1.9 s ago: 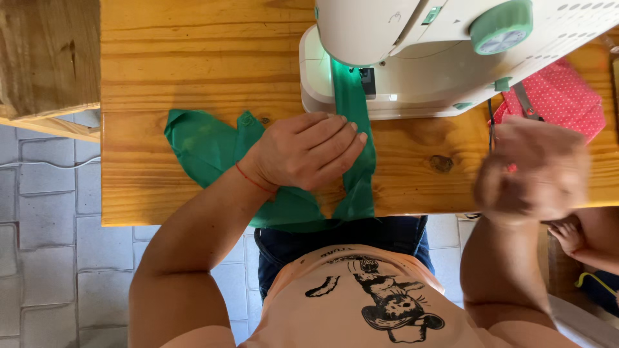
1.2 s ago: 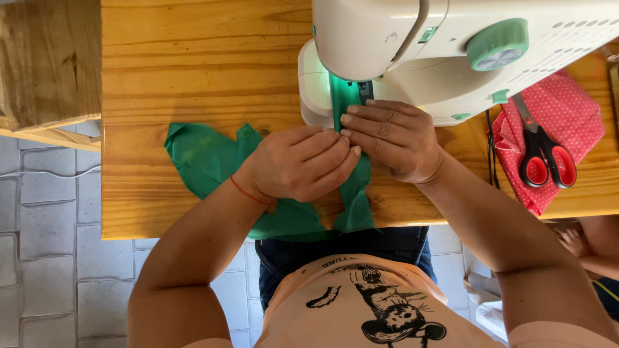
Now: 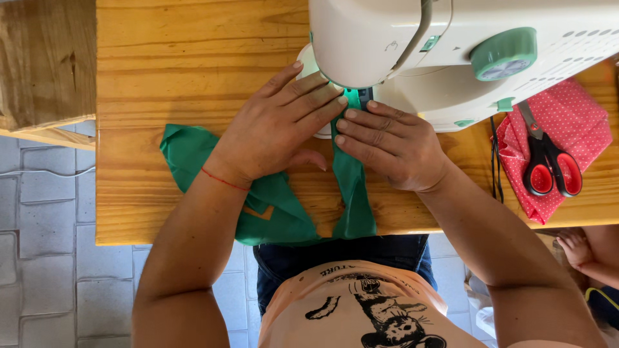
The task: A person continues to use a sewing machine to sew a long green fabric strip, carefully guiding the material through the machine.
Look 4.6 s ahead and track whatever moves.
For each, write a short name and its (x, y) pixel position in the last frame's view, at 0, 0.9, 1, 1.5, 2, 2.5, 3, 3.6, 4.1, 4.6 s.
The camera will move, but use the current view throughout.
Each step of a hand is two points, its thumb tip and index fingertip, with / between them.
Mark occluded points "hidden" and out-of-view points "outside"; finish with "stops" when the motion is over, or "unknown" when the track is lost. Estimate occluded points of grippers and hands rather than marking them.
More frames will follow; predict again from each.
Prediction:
long green fabric strip: (348, 169) (359, 177) (363, 177) (362, 176) (356, 172) (353, 183) (349, 173) stops
left hand: (334, 167)/(344, 101) (349, 175)/(345, 175) (353, 185)/(349, 178) (364, 189)/(356, 183) (357, 185)/(351, 184) (350, 173)/(357, 149) (330, 162)/(345, 110) (335, 159)/(345, 105) (332, 150)/(344, 100) (324, 150)/(341, 96)
right hand: (356, 150)/(338, 140) (371, 143)/(345, 137) (369, 148)/(344, 138) (364, 151)/(341, 146) (364, 152)/(342, 144) (360, 162)/(335, 156) (355, 161)/(336, 151) (352, 155)/(336, 148) stops

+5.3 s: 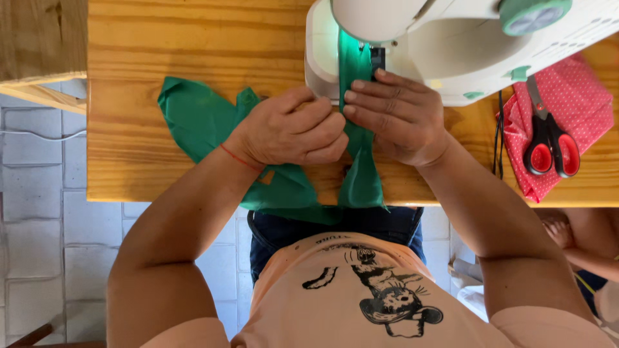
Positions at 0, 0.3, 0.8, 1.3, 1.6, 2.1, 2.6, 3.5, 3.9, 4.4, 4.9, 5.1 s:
long green fabric strip: (359, 143) (366, 147) (370, 137) (361, 133) (361, 136) (364, 142) (358, 149) (359, 144) (359, 143) stops
left hand: (331, 135)/(351, 121) (355, 147)/(346, 148) (362, 177)/(366, 156) (365, 173)/(368, 160) (366, 170)/(365, 161) (365, 185)/(370, 160) (346, 165)/(367, 96) (340, 139)/(348, 72) (341, 133)/(349, 68) (340, 129)/(349, 63) (339, 127)/(349, 58) (337, 127)/(346, 56)
right hand: (370, 124)/(341, 115) (380, 121)/(349, 110) (381, 124)/(349, 111) (370, 113)/(350, 102) (369, 120)/(346, 109) (365, 123)/(342, 118) (369, 133)/(339, 127) (357, 131)/(343, 120) (358, 127)/(344, 116) (359, 122)/(344, 114) stops

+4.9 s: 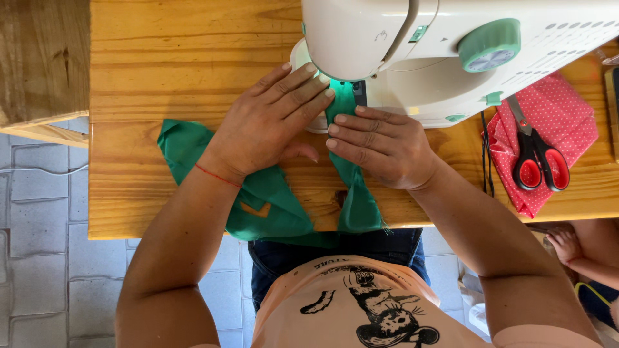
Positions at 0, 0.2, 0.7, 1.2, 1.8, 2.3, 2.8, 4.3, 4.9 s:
long green fabric strip: (345, 169) (345, 168) (348, 169) (354, 176) (349, 183) (342, 186) (345, 186) (345, 174) (343, 171)
left hand: (327, 157)/(331, 94) (326, 156)/(328, 92) (324, 143)/(330, 88) (351, 203)/(352, 173) (360, 236)/(359, 231) (361, 246)/(351, 230) (298, 161)/(304, 129) (325, 112)/(349, 99) (329, 112)/(345, 97)
right hand: (343, 150)/(329, 144) (346, 150)/(329, 142) (346, 148)/(329, 142) (353, 149)/(334, 141) (351, 148)/(332, 143) (341, 156)/(327, 151) (358, 170)/(327, 163) (353, 155)/(324, 151) (340, 153)/(327, 148)

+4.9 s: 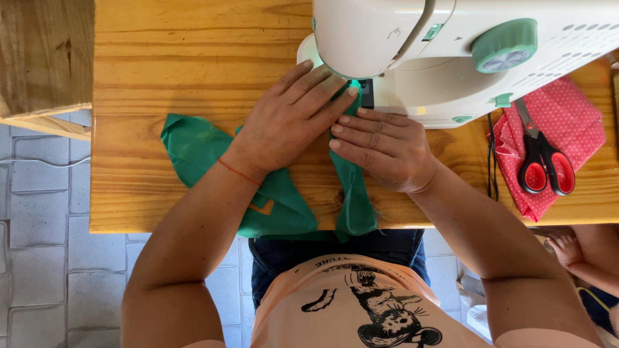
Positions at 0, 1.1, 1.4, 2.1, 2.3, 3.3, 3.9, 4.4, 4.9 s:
long green fabric strip: (348, 169) (355, 141) (351, 136) (350, 137) (351, 121) (350, 167) (350, 164) (350, 161) (349, 159)
left hand: (335, 108)/(352, 93) (362, 153)/(366, 143) (360, 157)/(364, 144) (366, 164)/(372, 145) (363, 169)/(371, 148) (337, 141)/(350, 102) (334, 123)/(348, 95) (337, 134)/(347, 91) (331, 125)/(348, 88)
right hand: (346, 150)/(333, 146) (355, 116)/(339, 110) (363, 116)/(351, 107) (361, 122)/(344, 120) (363, 134)/(346, 130) (353, 149)/(341, 145) (354, 144)/(341, 139) (355, 141)/(339, 135) (354, 136)/(340, 132)

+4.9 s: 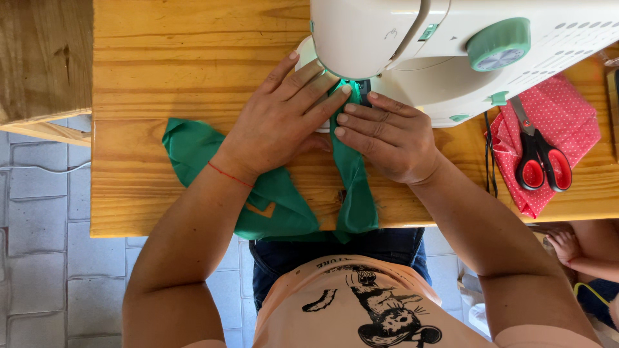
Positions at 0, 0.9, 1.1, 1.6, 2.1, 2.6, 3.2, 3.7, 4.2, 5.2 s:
long green fabric strip: (348, 159) (357, 168) (356, 160) (352, 167) (358, 167) (359, 173) (351, 166) stops
left hand: (329, 126)/(346, 90) (342, 147)/(346, 139) (341, 150)/(345, 144) (345, 154)/(348, 144) (356, 163)/(360, 148) (355, 172)/(363, 151) (341, 163)/(352, 100) (336, 135)/(351, 100) (336, 127)/(351, 96) (346, 146)/(350, 134)
right hand: (353, 137)/(339, 133) (355, 148)/(359, 159) (362, 152)/(366, 156) (354, 131)/(349, 121) (356, 129)/(349, 125) (356, 134)/(345, 136) (358, 145)/(337, 144) (353, 143)/(341, 139) (353, 140)/(340, 137) (356, 129)/(367, 116)

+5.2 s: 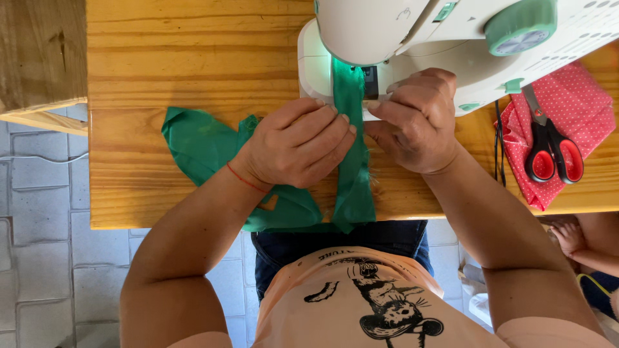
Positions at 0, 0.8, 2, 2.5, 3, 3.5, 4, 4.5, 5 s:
long green fabric strip: (355, 153) (364, 163) (357, 153) (356, 149) (357, 147) (356, 146) (365, 158) stops
left hand: (351, 137)/(355, 124) (361, 159)/(372, 132) (342, 130)/(351, 82) (337, 134)/(348, 78) (339, 131)/(346, 73) (334, 122)/(350, 72) (354, 138)/(359, 127) (359, 170)/(356, 164) (359, 194)/(353, 187)
right hand: (361, 118)/(373, 105) (359, 137)/(344, 135) (359, 134)/(347, 129) (361, 127)/(347, 124) (361, 123)/(348, 120) (362, 120)/(348, 119) (361, 135)/(361, 148) (382, 153)/(371, 154) (393, 149)/(373, 158)

